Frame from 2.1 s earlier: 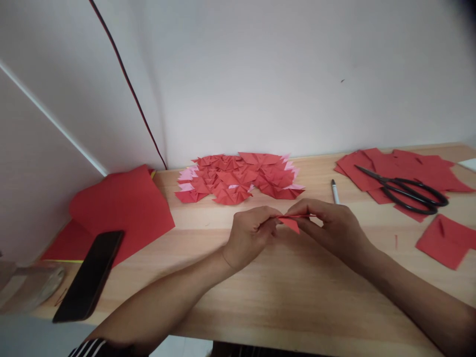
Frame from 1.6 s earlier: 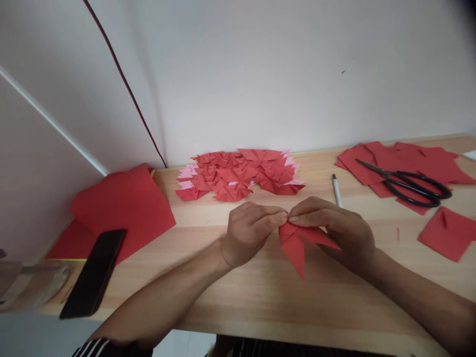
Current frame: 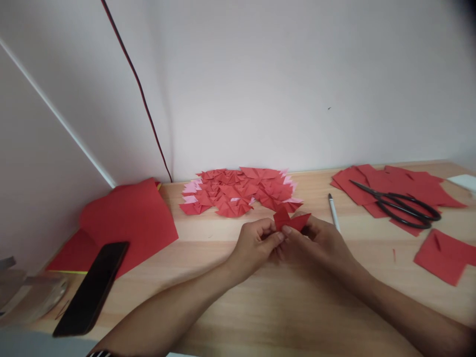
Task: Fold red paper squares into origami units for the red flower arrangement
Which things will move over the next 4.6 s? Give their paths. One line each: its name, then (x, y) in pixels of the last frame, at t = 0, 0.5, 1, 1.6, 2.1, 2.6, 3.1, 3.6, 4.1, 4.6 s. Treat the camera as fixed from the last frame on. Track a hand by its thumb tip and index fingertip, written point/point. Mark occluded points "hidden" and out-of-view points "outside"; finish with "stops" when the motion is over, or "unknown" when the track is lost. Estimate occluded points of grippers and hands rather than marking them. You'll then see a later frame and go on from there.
left hand: (291, 233)/(282, 242) (294, 243)/(285, 247) (291, 236)/(286, 245) (291, 239)/(285, 246) (292, 241)/(287, 248) (287, 245)/(288, 250) (289, 244)/(289, 250) (286, 245)/(287, 251) (285, 235)/(283, 245) (280, 235)/(272, 247)
right hand: (284, 228)/(287, 234) (280, 232)/(288, 258) (283, 222)/(295, 243) (280, 226)/(293, 243) (280, 227)/(294, 243) (280, 227)/(293, 243) (280, 225)/(298, 242) (279, 228)/(295, 245) (283, 221)/(296, 243) (284, 232)/(275, 225)

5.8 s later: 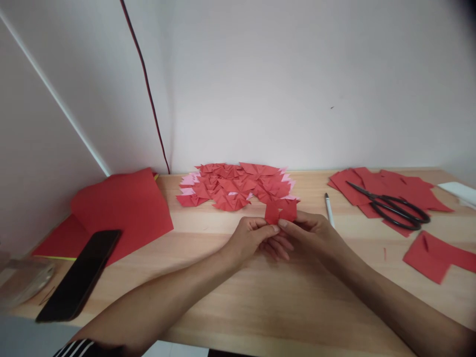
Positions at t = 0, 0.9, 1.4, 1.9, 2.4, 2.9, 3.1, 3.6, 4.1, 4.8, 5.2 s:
folded red paper origami unit: (280, 211) (283, 217) (281, 216) (287, 216) (284, 217) (283, 223) (283, 223) (280, 216) (279, 211) (278, 211) (274, 208)
left hand: (283, 227)/(286, 237) (284, 230)/(281, 240) (284, 230)/(280, 240) (289, 232)/(282, 241) (282, 235)/(279, 241) (276, 233)/(274, 244) (279, 230)/(275, 244) (286, 233)/(276, 240) (280, 228)/(276, 236) (278, 226)/(271, 235) (271, 217)/(268, 228)
right hand: (279, 223)/(278, 231) (278, 222)/(280, 232) (278, 218)/(283, 234) (280, 216)/(289, 231) (280, 220)/(283, 229) (276, 225)/(282, 238) (276, 225)/(284, 238) (277, 221)/(277, 224) (280, 221)/(281, 233) (283, 214)/(290, 225) (292, 212)/(290, 200)

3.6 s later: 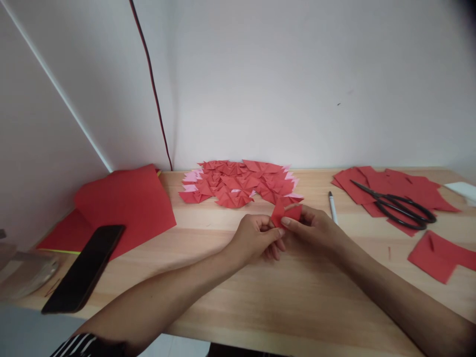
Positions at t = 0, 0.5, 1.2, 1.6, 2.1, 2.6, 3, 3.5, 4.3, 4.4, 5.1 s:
folded red paper origami unit: (284, 213) (283, 208) (282, 208) (278, 206) (280, 209) (284, 212) (285, 214) (286, 214) (286, 218) (286, 217) (287, 214)
left hand: (290, 231)/(280, 237) (284, 225)/(280, 234) (282, 223)/(274, 232) (275, 214)/(272, 225) (278, 219)/(277, 231) (282, 221)/(282, 237) (287, 231)/(282, 239) (286, 227)/(281, 240) (288, 232)/(283, 238) (288, 230)/(282, 238) (290, 227)/(284, 239)
right hand: (281, 218)/(280, 222) (284, 218)/(284, 230) (287, 211)/(294, 223) (296, 209)/(294, 197) (292, 218)/(286, 217) (287, 219)/(288, 224) (288, 222)/(291, 228) (285, 221)/(286, 220) (286, 228)/(289, 234) (286, 227)/(289, 234) (283, 219)/(287, 229)

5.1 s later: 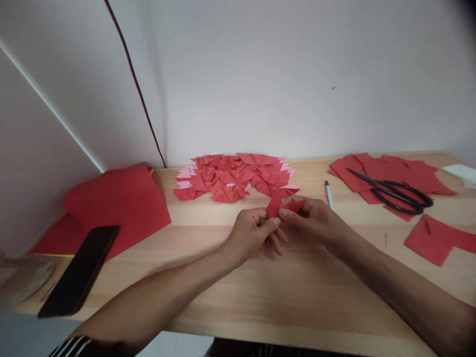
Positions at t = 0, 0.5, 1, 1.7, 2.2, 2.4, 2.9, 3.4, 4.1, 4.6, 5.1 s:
left hand: (285, 219)/(280, 231) (276, 209)/(271, 213) (279, 215)/(280, 216) (280, 212)/(274, 210) (280, 211)/(273, 209) (280, 210)/(274, 208) (277, 205)/(273, 203) (281, 210)/(268, 203) (281, 217)/(280, 198) (282, 213)/(279, 206) (277, 217)/(281, 209)
right hand: (278, 211)/(282, 221) (283, 202)/(284, 212) (281, 211)/(289, 218) (278, 214)/(285, 219) (278, 215)/(284, 222) (280, 213)/(283, 218) (279, 210)/(285, 216) (281, 210)/(285, 217) (280, 211)/(284, 214) (280, 214)/(285, 216) (278, 219)/(281, 220)

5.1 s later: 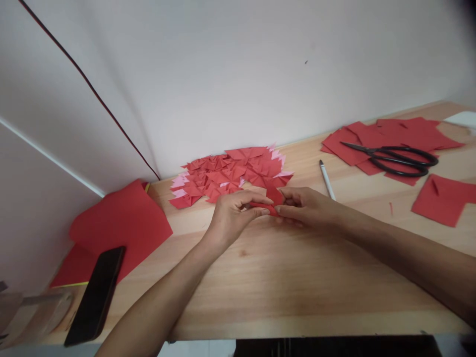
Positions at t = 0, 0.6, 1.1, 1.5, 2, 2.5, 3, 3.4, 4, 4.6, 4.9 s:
folded red paper origami unit: (272, 200) (272, 200) (272, 199) (272, 199) (272, 197) (278, 178) (279, 181) (285, 193) (299, 206) (281, 178) (277, 183)
left hand: (270, 211)/(273, 202) (270, 211)/(273, 207) (268, 209)/(267, 206) (268, 206)/(264, 205) (265, 202)/(264, 203) (275, 182)/(263, 172) (283, 185)/(276, 193) (286, 190)/(286, 194) (283, 199)/(294, 198) (287, 187)/(276, 185) (285, 192)/(276, 192)
right hand: (273, 212)/(276, 212) (272, 213)/(276, 213) (273, 213)/(277, 212) (271, 214)/(274, 212) (269, 213)/(274, 212) (274, 195)/(275, 198) (274, 199)/(275, 200) (289, 191)/(284, 194) (298, 192)/(287, 197) (278, 196)/(276, 199) (275, 204)/(276, 205)

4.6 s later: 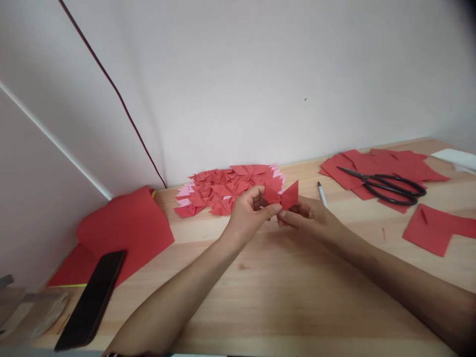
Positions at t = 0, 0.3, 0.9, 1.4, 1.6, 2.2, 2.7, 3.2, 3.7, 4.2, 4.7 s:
folded red paper origami unit: (282, 196) (278, 201) (272, 203) (274, 197) (275, 197) (278, 197) (282, 198) (280, 198) (272, 197) (271, 198) (270, 201)
left hand: (287, 206)/(276, 203) (285, 210)/(276, 209) (283, 209)/(271, 210) (276, 205)/(271, 201) (277, 213)/(270, 200) (272, 208)/(272, 208) (275, 206)/(275, 206) (274, 208)/(277, 210) (279, 206)/(264, 204) (281, 206)/(273, 208) (282, 207)/(269, 212)
right hand: (278, 213)/(277, 215) (275, 220)/(276, 221) (272, 221)/(274, 222) (275, 209)/(283, 218) (276, 210)/(284, 219) (276, 209)/(281, 218) (281, 207)/(282, 215) (279, 209)/(280, 217) (274, 211)/(279, 222) (274, 213)/(281, 222) (273, 215)/(282, 225)

